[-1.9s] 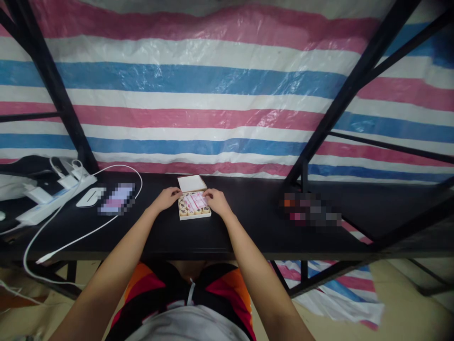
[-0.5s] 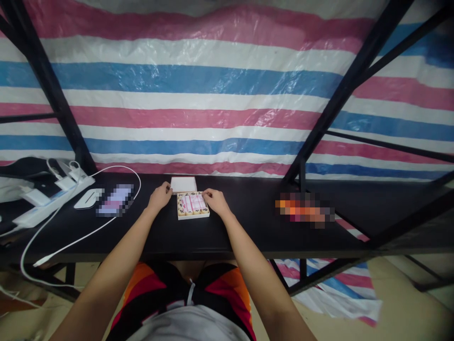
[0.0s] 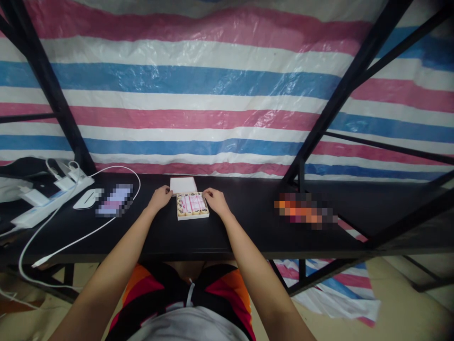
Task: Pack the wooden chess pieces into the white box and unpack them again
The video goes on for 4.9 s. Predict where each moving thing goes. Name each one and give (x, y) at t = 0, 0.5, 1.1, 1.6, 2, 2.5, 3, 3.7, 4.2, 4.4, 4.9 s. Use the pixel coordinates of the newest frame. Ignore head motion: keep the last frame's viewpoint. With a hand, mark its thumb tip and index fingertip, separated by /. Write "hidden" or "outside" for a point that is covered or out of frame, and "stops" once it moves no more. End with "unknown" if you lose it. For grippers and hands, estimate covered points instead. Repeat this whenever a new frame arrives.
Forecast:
printed chess box lid with white inside: (183, 185) (179, 185) (180, 186) (175, 175) (189, 182) (192, 198) (193, 203) (190, 200) (189, 189) stops
left hand: (172, 191)/(172, 190) (170, 193)/(164, 182) (169, 192)/(168, 188) (171, 190)/(169, 185) (177, 194)/(176, 187) (174, 194)/(179, 193) (187, 200)/(183, 197) (185, 198)/(178, 199) (185, 200)/(185, 192) stops
right hand: (206, 193)/(202, 195) (206, 194)/(202, 196) (205, 195)/(202, 197) (205, 194)/(202, 195) (211, 184)/(208, 182) (204, 191)/(201, 191) (200, 197)/(201, 195) (197, 200)/(199, 198) (198, 197)/(198, 188) stops

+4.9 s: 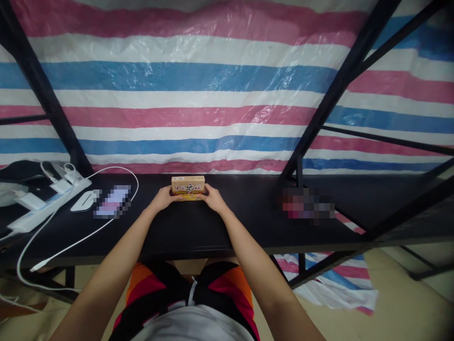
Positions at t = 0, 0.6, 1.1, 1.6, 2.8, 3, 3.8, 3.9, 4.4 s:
printed chess box lid with white inside: (188, 188) (188, 187) (185, 198) (188, 206) (188, 206) (189, 205) (190, 196) (190, 195) (191, 190)
left hand: (182, 198)/(181, 189) (183, 197)/(181, 188) (173, 195)/(178, 184) (180, 192)/(177, 181) (180, 192)/(175, 182) (181, 193)/(175, 181) (182, 193)/(178, 186) (181, 193)/(176, 188) (176, 186)/(178, 186)
right hand: (197, 196)/(198, 188) (198, 194)/(197, 188) (200, 189)/(198, 187) (200, 194)/(199, 187) (200, 194)/(200, 184) (200, 193)/(204, 179) (201, 192)/(201, 180) (202, 192)/(202, 180) (206, 192)/(201, 185)

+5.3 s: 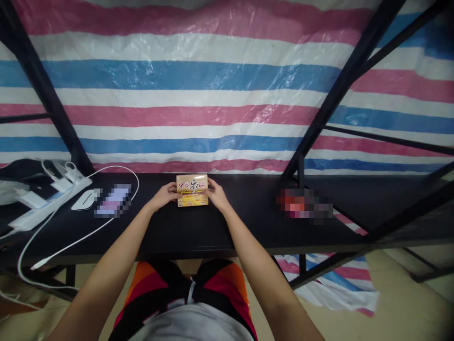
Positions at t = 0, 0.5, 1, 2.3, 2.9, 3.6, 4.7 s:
printed chess box lid with white inside: (192, 189) (203, 192) (194, 187) (191, 207) (188, 187) (194, 181) (183, 182)
white box of chess pieces: hidden (200, 190) hidden hidden (189, 208) stops
left hand: (183, 196)/(182, 187) (194, 206)/(196, 197) (187, 193)/(186, 184) (183, 202)/(176, 207) (175, 181)/(172, 187) (171, 181)/(178, 175) (175, 188)/(176, 183)
right hand: (203, 191)/(204, 177) (204, 192)/(202, 182) (202, 192)/(201, 182) (196, 196)/(198, 193) (201, 188)/(202, 177) (208, 182)/(213, 169) (200, 189)/(200, 184)

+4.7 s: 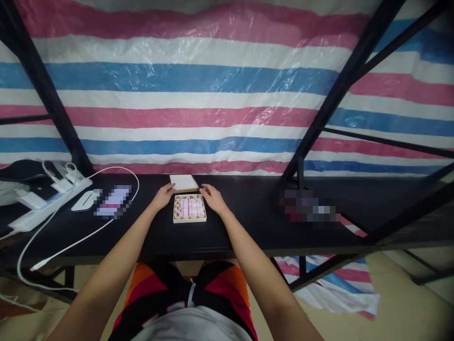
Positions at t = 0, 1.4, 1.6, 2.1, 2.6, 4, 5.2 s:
folded pink and white chessboard sheet: (191, 207) (209, 195) (210, 191) stops
left hand: (175, 189)/(177, 184) (175, 194)/(180, 195) (175, 193)/(180, 195) (170, 195)/(177, 190) stops
right hand: (201, 190)/(200, 185) (213, 194)/(211, 195) (210, 195)/(206, 195) (208, 192)/(205, 191) (201, 200)/(202, 198) (196, 199)/(199, 196) (206, 196)/(206, 197)

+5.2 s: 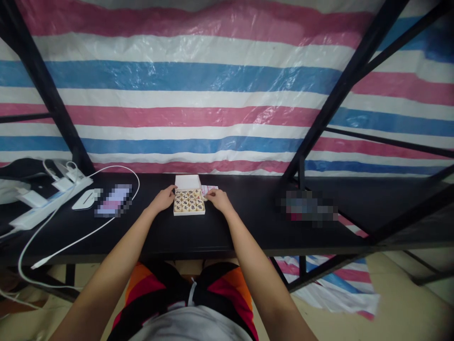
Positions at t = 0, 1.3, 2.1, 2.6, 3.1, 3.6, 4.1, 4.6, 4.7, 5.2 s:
round wooden chess piece: hidden (198, 193) (205, 192) (206, 196) (205, 197) stops
round wooden chess piece: hidden hidden hidden hidden hidden hidden hidden (199, 198) (198, 197) (216, 210)
right hand: (207, 196)/(206, 197) (197, 192)/(193, 198) (207, 192)/(204, 193) (210, 199)/(209, 195) (210, 200)/(204, 193) (210, 199)/(204, 195) (205, 195)/(201, 193) (198, 202)/(197, 200) (200, 199)/(198, 198) (210, 196)/(209, 197)

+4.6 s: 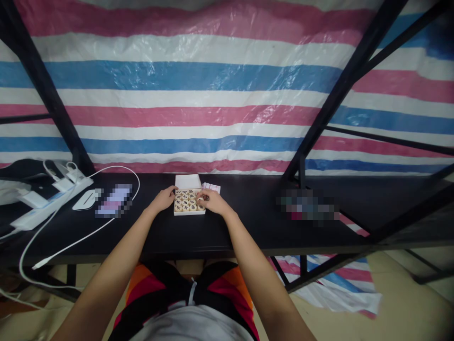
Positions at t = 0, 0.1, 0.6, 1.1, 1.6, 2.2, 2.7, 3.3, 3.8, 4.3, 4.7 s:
round wooden chess piece: (199, 198) (199, 197) (217, 209) (227, 216) (221, 215) (210, 206) (208, 205) stops
round wooden chess piece: hidden hidden hidden hidden hidden hidden hidden (201, 208) (212, 211) stops
right hand: (199, 202)/(197, 200) (200, 199)/(198, 198) (210, 195)/(209, 197) (227, 217)/(224, 210) (222, 215)/(220, 209) (211, 203)/(211, 202) (212, 208)/(208, 199) (201, 212)/(195, 207) (212, 211)/(214, 211) (214, 212)/(210, 211) (212, 211)/(209, 209)

